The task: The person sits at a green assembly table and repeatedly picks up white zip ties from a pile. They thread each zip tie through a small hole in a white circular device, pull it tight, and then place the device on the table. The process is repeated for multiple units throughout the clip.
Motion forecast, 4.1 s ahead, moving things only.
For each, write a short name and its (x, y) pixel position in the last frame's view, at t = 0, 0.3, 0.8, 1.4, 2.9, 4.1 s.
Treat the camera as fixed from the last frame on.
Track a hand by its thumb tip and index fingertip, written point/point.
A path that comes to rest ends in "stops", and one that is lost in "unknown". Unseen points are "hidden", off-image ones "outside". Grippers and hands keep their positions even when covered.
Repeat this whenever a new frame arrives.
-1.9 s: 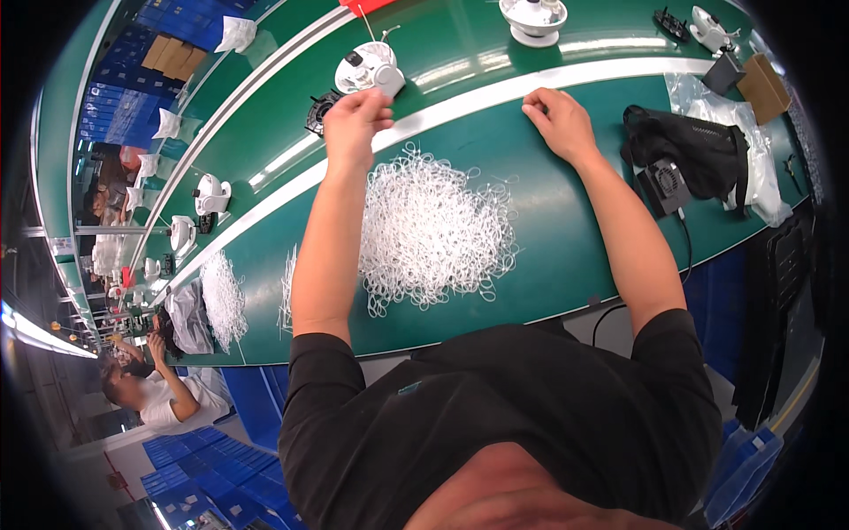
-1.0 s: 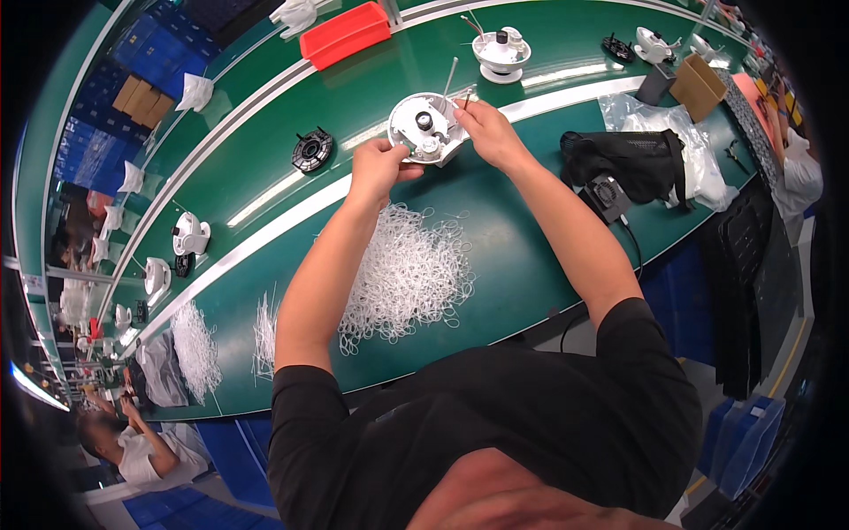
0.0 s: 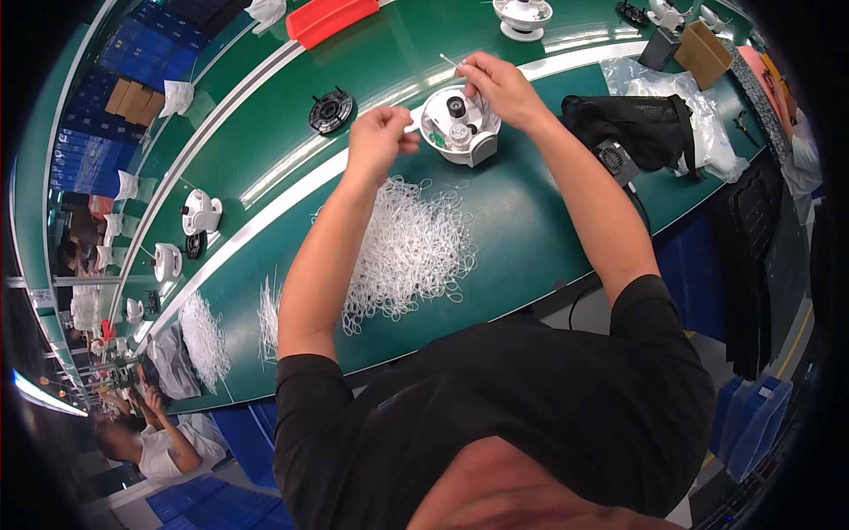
white circular device: (459, 125) (457, 127) (458, 128) (455, 129) (476, 38) (597, 13)
left hand: (412, 114)/(413, 120) (409, 86)/(410, 81) (440, 87)/(437, 82) (437, 99)/(441, 95) (453, 48)/(457, 58) (469, 139)/(465, 133)
right hand: (465, 73)/(460, 79) (459, 88)/(451, 85) (455, 87)/(447, 85) (457, 70)/(451, 75) (508, 85)/(512, 91) (503, 93)/(507, 94)

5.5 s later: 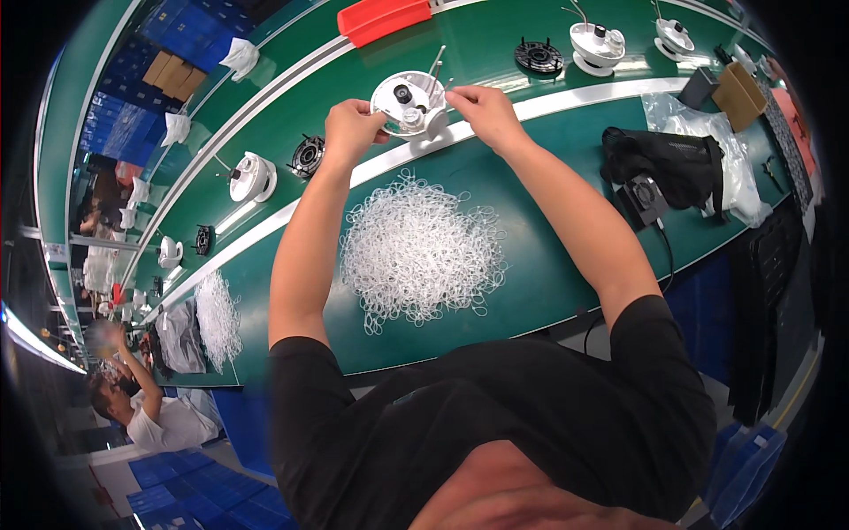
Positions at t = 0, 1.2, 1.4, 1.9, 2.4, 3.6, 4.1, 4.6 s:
white circular device: (409, 106) (475, 140) (487, 152) (509, 146) (509, 151) (504, 150) (500, 143) (526, 54)
left hand: (383, 117)/(379, 115) (444, 140)/(441, 142) (454, 151)/(451, 152) (468, 124)/(464, 126) (483, 93)/(485, 92) (482, 123)/(484, 120) (475, 111)/(470, 108) (340, 118)/(352, 128)
right hand: (452, 97)/(454, 99) (499, 109)/(493, 113) (505, 100)/(498, 104) (516, 107)/(507, 100) (508, 109)/(502, 108) (503, 122)/(502, 116) (510, 114)/(514, 102) (549, 53)/(553, 56)

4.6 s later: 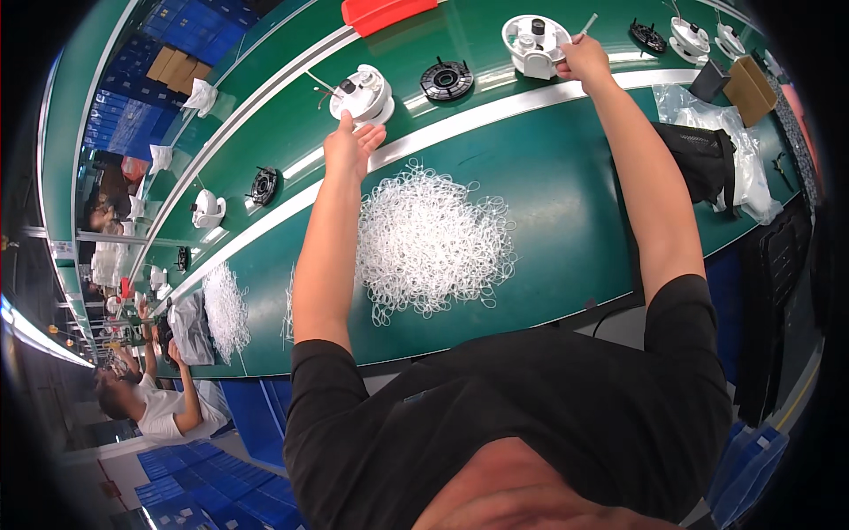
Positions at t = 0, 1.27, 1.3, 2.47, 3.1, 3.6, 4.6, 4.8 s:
white circular device: (536, 46) (695, 59) stops
white circular device: (361, 97) (554, 170) (552, 170) (552, 169) (558, 166) (562, 165) (550, 164) (548, 160)
left hand: (347, 111)/(359, 121) (500, 137)/(498, 147) (493, 145)/(489, 150) (476, 173)/(471, 167) (476, 124)/(473, 113) (509, 122)/(507, 114) (518, 133)/(512, 131) (514, 141)/(511, 137)
right hand: (559, 46)/(563, 49) (551, 106)/(540, 109) (551, 107)/(539, 106) (530, 125)/(521, 120) (528, 128)/(522, 125) (527, 122)/(521, 124) (529, 106)/(521, 108) (538, 100)/(527, 106)

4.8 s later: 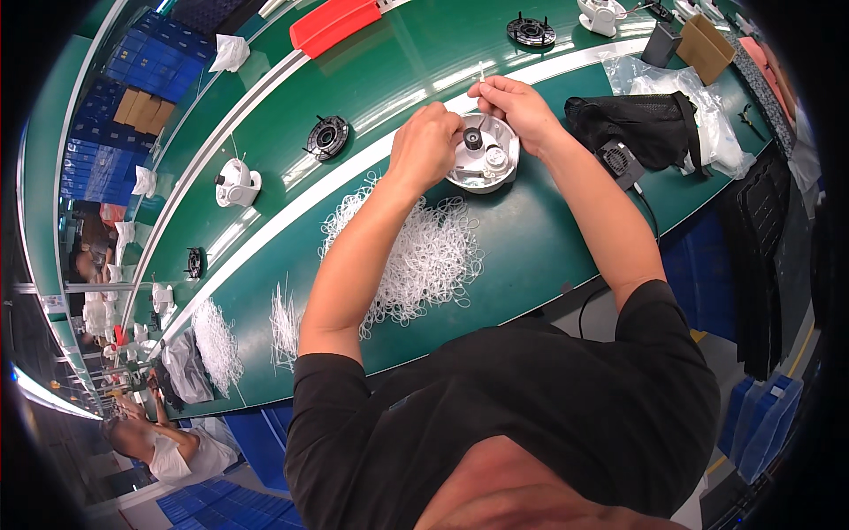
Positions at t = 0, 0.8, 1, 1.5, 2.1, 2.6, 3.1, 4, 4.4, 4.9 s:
white circular device: (479, 152) (480, 155) (483, 150) (435, 45) stops
white circular device: (237, 183) (237, 183) (237, 183) (237, 183) (237, 183) (237, 183) (237, 183) (268, 218) (296, 249) (276, 262)
left hand: (459, 135)/(456, 132) (448, 129)/(438, 127) (449, 137)/(447, 148) (415, 53)/(421, 66) (441, 170)/(445, 160) (443, 181)/(442, 170) (269, 151)/(271, 151) (336, 160)/(342, 155) (384, 173)/(387, 174) (353, 131)/(355, 123)
right hand: (478, 90)/(469, 98) (479, 118)/(477, 106) (502, 68)/(497, 69) (490, 105)/(493, 99) (484, 112)/(485, 110) (488, 117)/(490, 115) (478, 127)/(482, 125) (382, 118)/(386, 116) (401, 125)/(401, 124) (394, 140)/(392, 141)

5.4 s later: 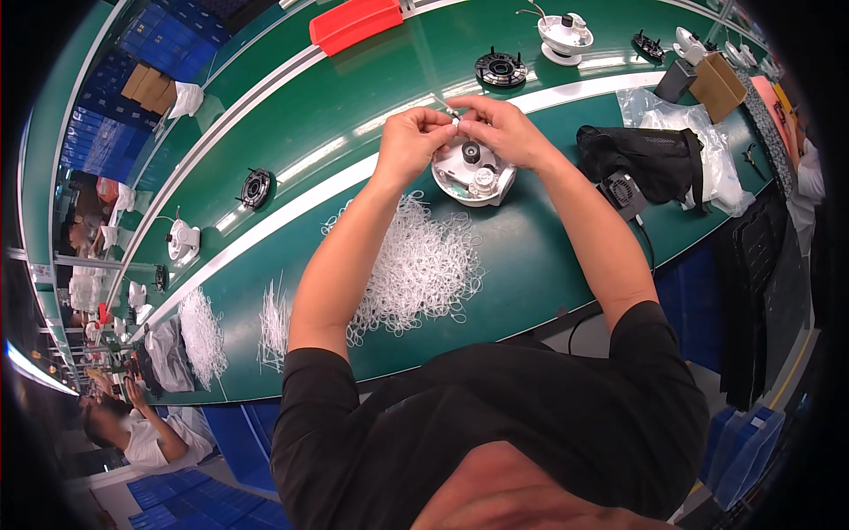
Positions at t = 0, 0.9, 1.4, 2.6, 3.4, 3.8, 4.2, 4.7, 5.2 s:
white circular device: (474, 168) (478, 166) (514, 153) hidden hidden hidden (533, 25) stops
white circular device: (183, 240) (183, 240) (183, 240) (183, 240) (183, 240) (183, 240) (183, 240) (237, 165) (558, 152)
left hand: (453, 125)/(450, 124) (456, 142)/(448, 140) (473, 127)/(461, 125) (516, 176)/(512, 166) (551, 183)/(540, 177) (497, 143)/(493, 149) (262, 175)/(271, 179) (243, 180)/(248, 177) (426, 163)/(436, 159)
right hand: (463, 120)/(454, 116) (476, 142)/(472, 134) (507, 115)/(505, 112) (558, 95)/(559, 98) (573, 102)/(571, 103) (550, 104)/(547, 105) (544, 107)/(542, 109) (524, 114)/(520, 107) (497, 123)/(483, 104)

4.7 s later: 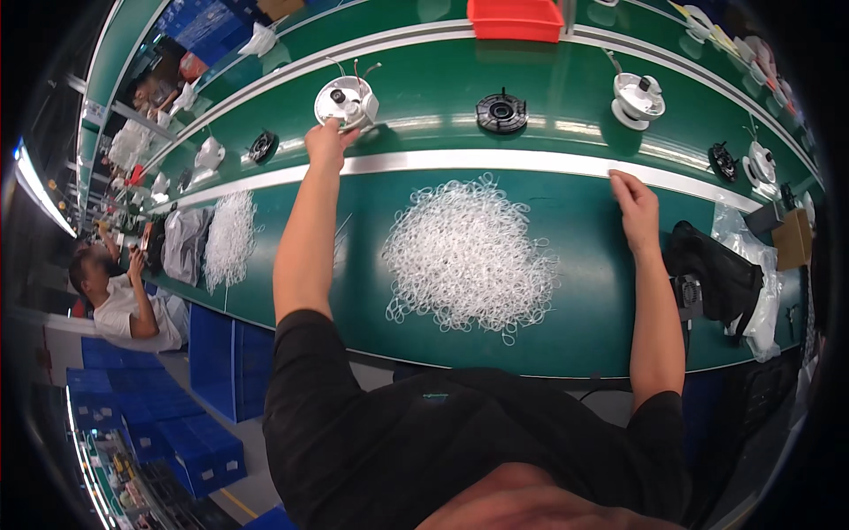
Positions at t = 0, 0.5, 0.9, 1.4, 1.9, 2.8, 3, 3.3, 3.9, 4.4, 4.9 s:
white circular device: (345, 105) (541, 181) (560, 213) (553, 209) (566, 192) (566, 216) (565, 216) (572, 218) (585, 219) (595, 226) (592, 224)
left hand: (336, 119)/(340, 118) (514, 184)/(522, 184) (537, 213)/(539, 216) (529, 195)/(528, 203) (549, 135)/(549, 130) (576, 188)/(572, 173) (575, 186)/(570, 173) (577, 190)/(576, 186) (584, 191)/(591, 188) (596, 194)/(603, 191) (590, 190)/(596, 188)
right hand: (610, 180)/(609, 172) (588, 180)/(583, 158) (588, 188)/(586, 184) (572, 182)/(566, 171) (584, 159)/(579, 157) (587, 190)/(586, 171) (584, 185)/(581, 178) (596, 172)/(590, 175) (616, 181)/(608, 184) (617, 212)/(618, 202) (625, 223)/(623, 218)

